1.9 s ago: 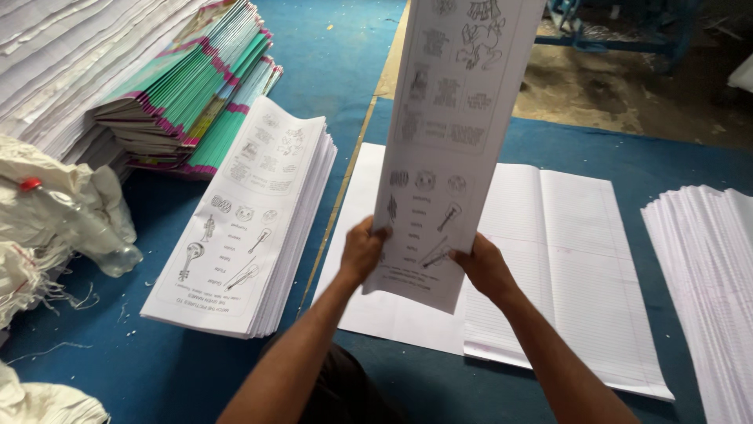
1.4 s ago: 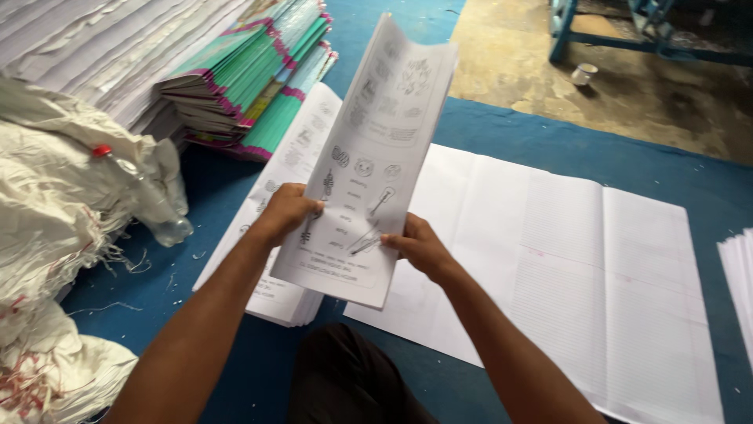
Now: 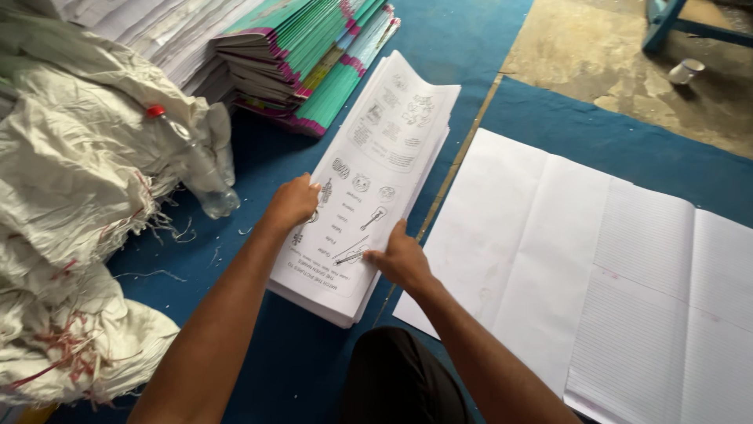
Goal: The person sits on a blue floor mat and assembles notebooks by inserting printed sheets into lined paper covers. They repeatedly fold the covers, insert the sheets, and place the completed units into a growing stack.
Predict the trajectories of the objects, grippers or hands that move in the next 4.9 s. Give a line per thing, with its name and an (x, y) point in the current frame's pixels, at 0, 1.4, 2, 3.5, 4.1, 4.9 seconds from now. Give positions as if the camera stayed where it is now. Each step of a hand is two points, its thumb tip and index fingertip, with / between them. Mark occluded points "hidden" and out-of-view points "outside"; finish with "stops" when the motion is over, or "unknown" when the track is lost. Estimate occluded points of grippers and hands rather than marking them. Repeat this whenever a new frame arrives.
left hand: (317, 185)/(308, 184) (308, 182)/(304, 193) (309, 180)/(306, 190) (505, 271)/(498, 252) (558, 379)/(562, 362) (554, 393)/(562, 369)
right hand: (364, 255)/(407, 223) (352, 258)/(404, 225) (350, 254)/(408, 222) (564, 336)/(572, 325) (592, 391)/(607, 399) (572, 398)/(598, 403)

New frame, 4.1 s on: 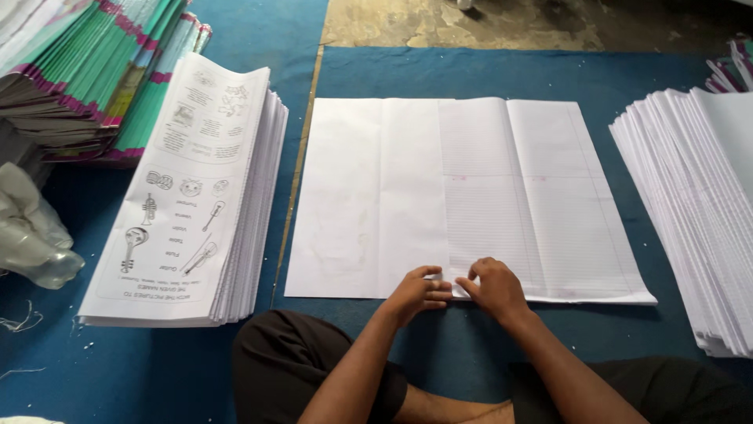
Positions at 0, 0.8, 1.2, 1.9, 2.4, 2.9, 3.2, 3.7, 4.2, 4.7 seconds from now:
left hand: (435, 284)/(439, 270) (430, 296)/(437, 275) (429, 293)/(436, 273) (425, 289)/(430, 270) (425, 289)/(429, 271) (443, 277)/(449, 268) (463, 277)/(467, 270) (467, 255)/(467, 268) (471, 255)/(461, 263) (476, 257)/(462, 269)
right hand: (458, 280)/(474, 281) (449, 293)/(470, 288) (463, 286)/(471, 287) (456, 292)/(472, 296) (463, 279)/(467, 279) (478, 259)/(494, 270) (485, 271)/(487, 270) (483, 272)/(500, 277) (488, 256)/(502, 270) (486, 255)/(500, 266)

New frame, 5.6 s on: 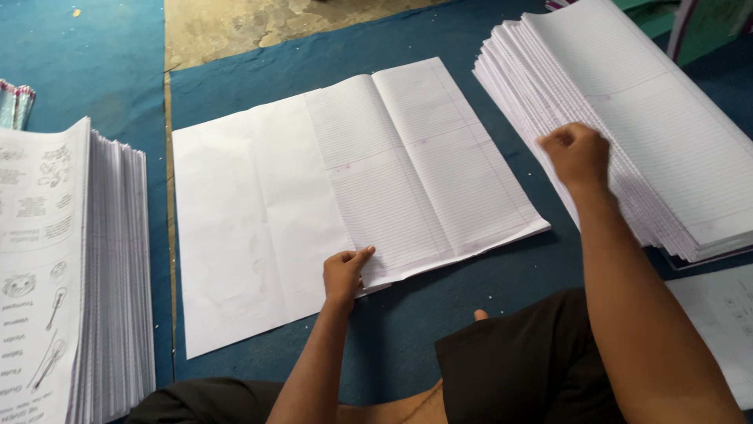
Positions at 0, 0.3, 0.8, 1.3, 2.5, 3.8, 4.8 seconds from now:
bunch of lined paper sheets: (412, 165) (412, 160) (412, 161) (408, 161) (404, 160) (379, 170) (381, 170)
folded lined paper sheets: (641, 100) (641, 100) (655, 93) (634, 100) (613, 105) (449, 138) (451, 146)
right hand: (538, 142)/(551, 141) (604, 136)/(630, 134) (625, 139)/(632, 155) (580, 142)/(605, 141) (564, 138)/(572, 125) (488, 161)/(506, 140) (493, 168)/(504, 148)

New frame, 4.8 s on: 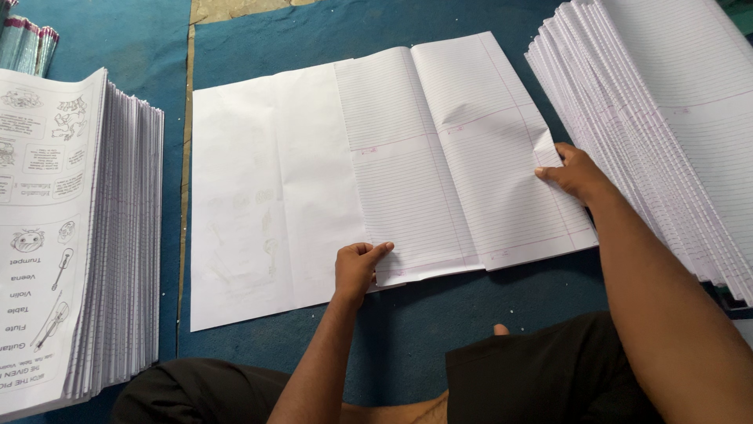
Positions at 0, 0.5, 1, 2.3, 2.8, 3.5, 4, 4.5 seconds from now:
bunch of lined paper sheets: (412, 163) (414, 161) (412, 161) (434, 159) (435, 156) (435, 156) (443, 152) (467, 138)
folded lined paper sheets: (492, 141) (492, 141) (489, 141) (482, 142) (483, 140) (481, 141) (496, 118) hidden
left hand: (391, 245)/(384, 258) (391, 244)/(384, 259) (391, 245)/(384, 260) (392, 250)/(389, 262) (391, 249)/(389, 261) (398, 241)/(396, 251) (486, 214)/(483, 220) (535, 208)/(531, 213)
right hand: (536, 171)/(551, 149) (537, 170)/(556, 150) (534, 169)/(557, 148) (477, 248)/(488, 212) (469, 238)/(492, 204) (469, 236)/(490, 209) (471, 170)/(486, 180) (498, 191)/(523, 172)

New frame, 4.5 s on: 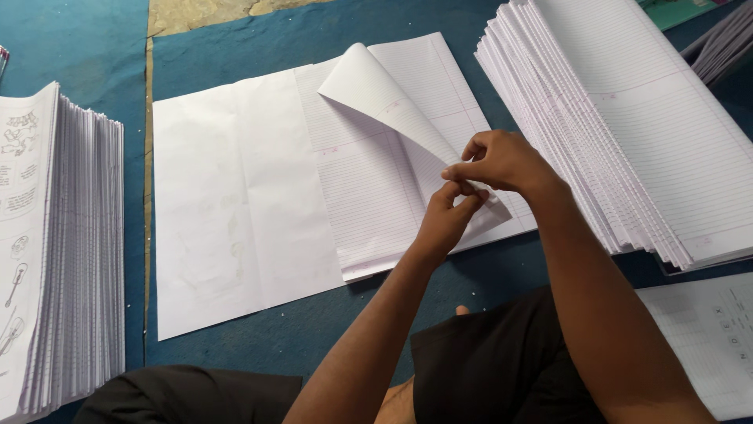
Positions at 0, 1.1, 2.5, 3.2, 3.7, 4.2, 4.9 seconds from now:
bunch of lined paper sheets: (418, 132) (450, 139) (422, 147) (345, 157) (317, 180) stops
white cover sheet with printed pictures: (245, 193) (245, 193) (245, 193) (245, 193) (245, 193) (231, 195) (230, 195)
left hand: (483, 194)/(481, 199) (449, 227)/(447, 231) (394, 232)/(392, 232) (260, 250)/(265, 250) (174, 288)/(152, 290) (165, 281)/(158, 286) (180, 276)/(156, 269)
right hand: (447, 179)/(471, 161) (510, 184)/(518, 181) (451, 181)/(457, 174) (378, 193)/(377, 180) (351, 219)/(354, 209) stops

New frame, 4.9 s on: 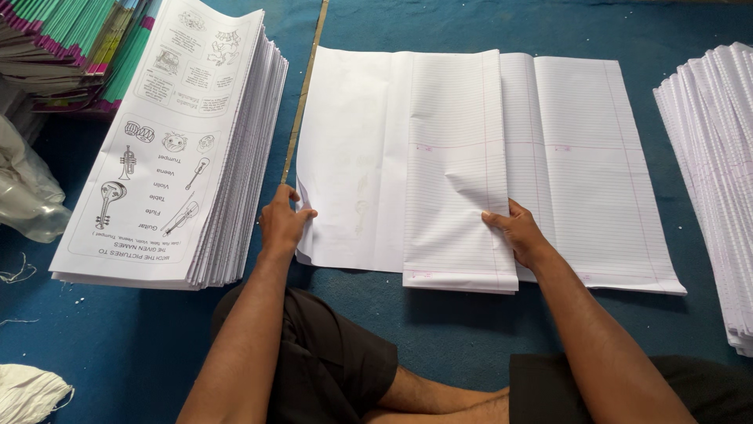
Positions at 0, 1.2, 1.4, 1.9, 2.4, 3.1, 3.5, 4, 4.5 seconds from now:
bunch of lined paper sheets: (456, 166) (456, 166) (456, 166) (456, 165) (454, 160) (442, 148) (441, 150) (464, 157) (476, 224)
white cover sheet with printed pictures: (362, 155) (362, 156) (362, 155) (362, 154) (360, 154) (364, 147) (387, 141) (422, 136) (440, 145)
left hand: (316, 213)/(298, 200) (318, 214)/(298, 219) (315, 212)/(295, 198) (312, 212)/(299, 189) (309, 208)/(301, 214) (341, 182)/(329, 198) (381, 173)/(380, 182) (430, 187)/(423, 196) (462, 203)/(456, 209)
right hand: (483, 214)/(486, 205) (481, 214)/(486, 206) (481, 214)/(488, 205) (481, 214)/(487, 204) (482, 210)/(483, 199) (467, 198)/(466, 188) (465, 194)/(465, 187) stops

